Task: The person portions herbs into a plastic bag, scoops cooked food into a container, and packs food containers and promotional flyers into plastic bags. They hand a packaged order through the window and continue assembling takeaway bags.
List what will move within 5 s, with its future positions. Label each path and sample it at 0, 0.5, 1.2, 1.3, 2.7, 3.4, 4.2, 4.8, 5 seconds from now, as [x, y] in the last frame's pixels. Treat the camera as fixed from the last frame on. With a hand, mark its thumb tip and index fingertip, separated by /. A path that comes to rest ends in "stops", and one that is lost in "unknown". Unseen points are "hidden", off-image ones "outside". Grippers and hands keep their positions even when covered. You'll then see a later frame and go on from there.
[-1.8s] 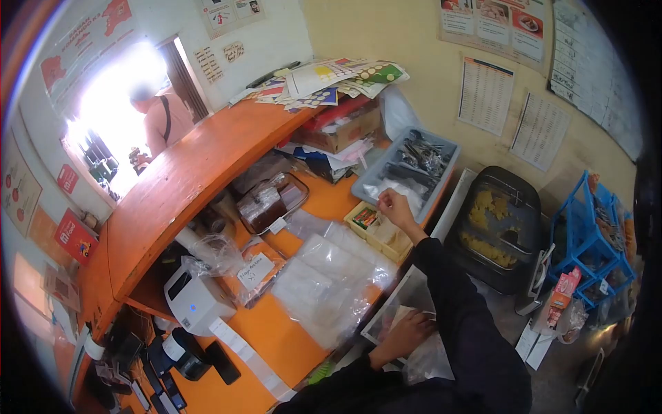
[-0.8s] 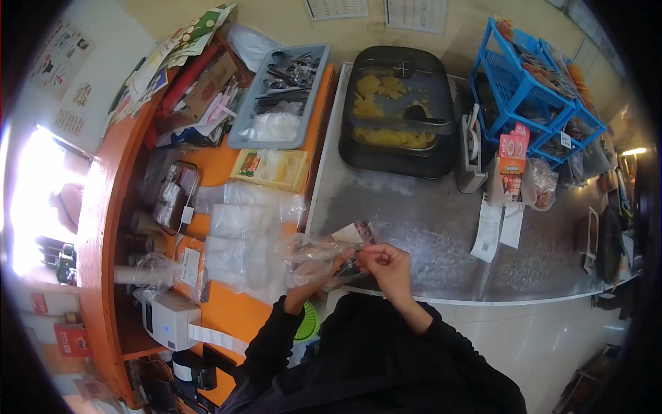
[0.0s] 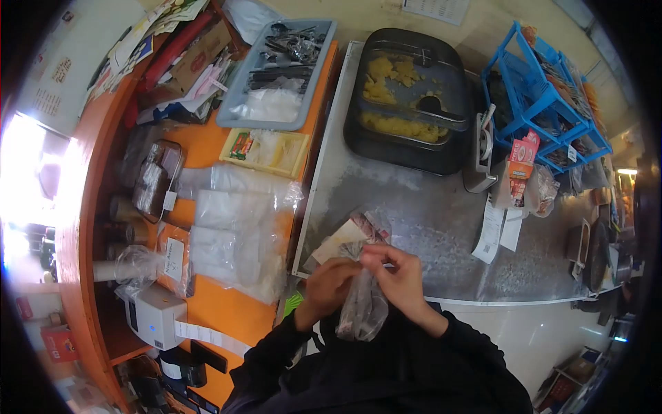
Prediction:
clear plastic bag with paper food box: [350, 254] [355, 248] [355, 247] [355, 246] [359, 244] [366, 246] stops
light green pen: hidden hidden hidden hidden hidden [511, 118] [582, 140] [507, 232] [508, 226]
left hand: [354, 277]/[357, 269] [350, 258]/[348, 249] [347, 254]/[348, 249] [346, 254]/[347, 249] [354, 231]/[356, 226] [355, 237]/[359, 231] [489, 258]/[492, 245] [485, 251]/[492, 214] [485, 250]/[492, 213]
right hand: [361, 263]/[367, 246] [361, 274]/[362, 249] [362, 272]/[362, 248] [363, 272]/[363, 249] [365, 269]/[368, 240] [490, 136]/[489, 130] [586, 168]/[592, 165] [498, 230]/[495, 225] [497, 231]/[495, 227]

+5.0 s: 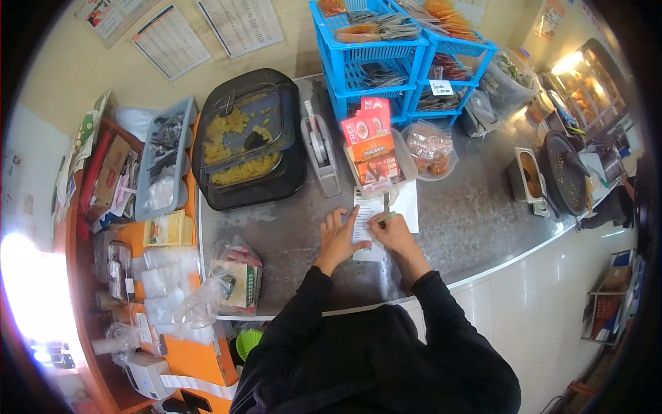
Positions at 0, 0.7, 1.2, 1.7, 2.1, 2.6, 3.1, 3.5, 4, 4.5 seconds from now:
light green pen: [386, 211] [318, 127] hidden hidden hidden hidden hidden hidden hidden hidden
printed order receipt with QR code: [367, 227] [366, 229] [357, 253] [323, 266] [278, 273] [252, 285] [135, 320] [202, 302] [226, 289] [224, 285]
piece of clear adhesive tape: hidden hidden hidden [328, 174] [295, 201] [221, 265] [118, 269] [201, 259] hidden hidden
left hand: [368, 247]/[357, 208] [363, 247]/[349, 220] [358, 254]/[347, 225] [324, 266]/[307, 245] [291, 286]/[245, 250] [264, 293]/[216, 257] [154, 340]/[105, 322] [199, 310]/[185, 299] [233, 307]/[214, 293] [263, 304]/[221, 299]
right hand: [372, 223]/[370, 219] [326, 130]/[329, 129] [316, 144]/[324, 128] [330, 180]/[335, 175] [334, 180]/[340, 182] [248, 291]/[239, 279] [118, 270]/[122, 261] [200, 255]/[202, 253] [234, 244]/[241, 226] [329, 165]/[334, 159]

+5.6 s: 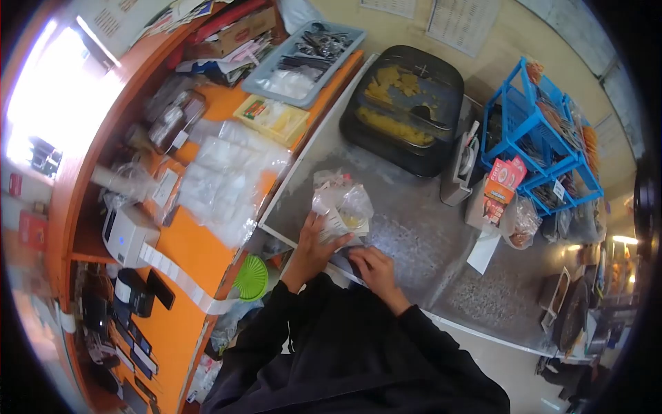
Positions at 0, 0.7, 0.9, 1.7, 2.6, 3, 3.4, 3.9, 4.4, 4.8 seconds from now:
clear plastic bag with paper food box: [342, 207] [344, 201] [343, 196] [194, 253] [158, 229] stops
printed order receipt with QR code: [331, 224] [328, 211] [328, 208] [203, 262] [174, 242] stops
small white sticker label: hidden hidden hidden hidden [144, 252] [144, 254] [144, 255] [145, 257] [167, 251] [192, 244]
left hand: [330, 241]/[349, 236] [335, 241]/[350, 232] [340, 241]/[345, 227] [200, 275]/[192, 265] [147, 263]/[145, 259] [144, 257]/[142, 254] [145, 256]/[143, 253] [141, 257]/[140, 257] [149, 263]/[148, 265] [148, 263]/[144, 261]
right hand: [355, 256]/[358, 250] [353, 232]/[371, 211] [354, 229]/[370, 204] [235, 270]/[230, 253] [143, 267]/[133, 261] [136, 258]/[134, 254] [137, 256]/[136, 253] [137, 255]/[135, 254] [121, 255]/[119, 252] [191, 244]/[192, 239]

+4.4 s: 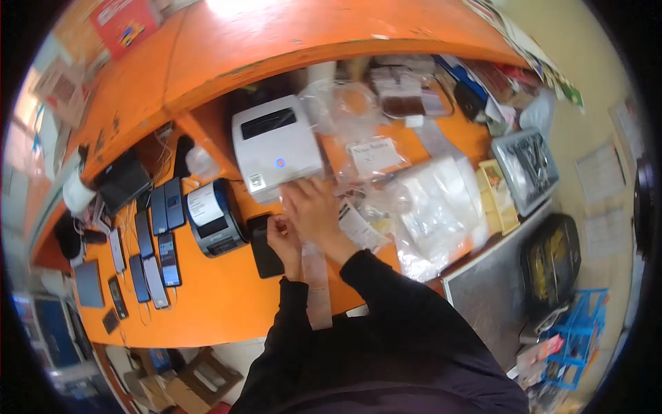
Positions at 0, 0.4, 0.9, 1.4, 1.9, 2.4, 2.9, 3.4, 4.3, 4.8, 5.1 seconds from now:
clear plastic bag with paper food box: [370, 212] [370, 212] [383, 217] stops
small white sticker label: [354, 240] [404, 265] [391, 231] [393, 230] [392, 226] [392, 226] hidden hidden hidden hidden hidden
long white strip of label backing paper: [316, 269] [336, 274] [336, 274] [336, 274] [319, 256] [306, 260] [426, 413] outside outside outside hidden
left hand: [290, 217]/[287, 218] [325, 239]/[320, 232] [384, 233]/[366, 210] [373, 242]/[365, 215] [284, 200]/[286, 200] [280, 188]/[281, 194] [422, 379]/[427, 355] outside outside outside outside
right hand: [289, 196]/[288, 188] [412, 270]/[412, 262] [387, 249]/[395, 239] [409, 234]/[414, 224] [336, 291]/[345, 272] [319, 302]/[317, 296] outside/[400, 410] outside outside outside outside

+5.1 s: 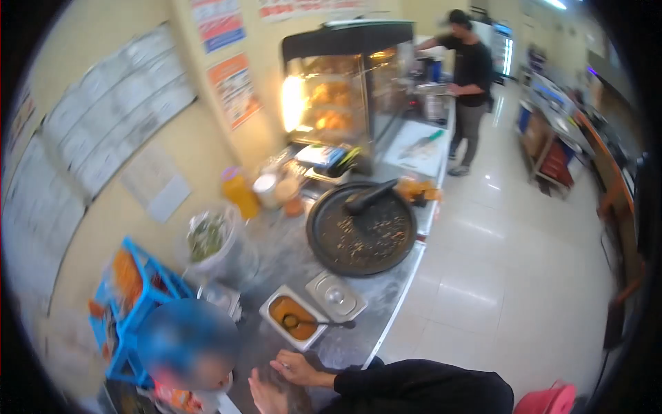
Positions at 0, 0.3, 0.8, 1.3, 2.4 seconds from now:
small clear plastic pouch: hidden hidden [215, 298] [229, 315] [270, 341]
left hand: [249, 382]/[257, 367] [212, 314]/[212, 308] [223, 300]/[221, 299] [219, 319]/[223, 314] [285, 343]/[274, 345]
right hand: [273, 367]/[278, 368] [260, 358]/[270, 363] [250, 363]/[231, 343] [236, 325]/[226, 313] [282, 329]/[277, 325]

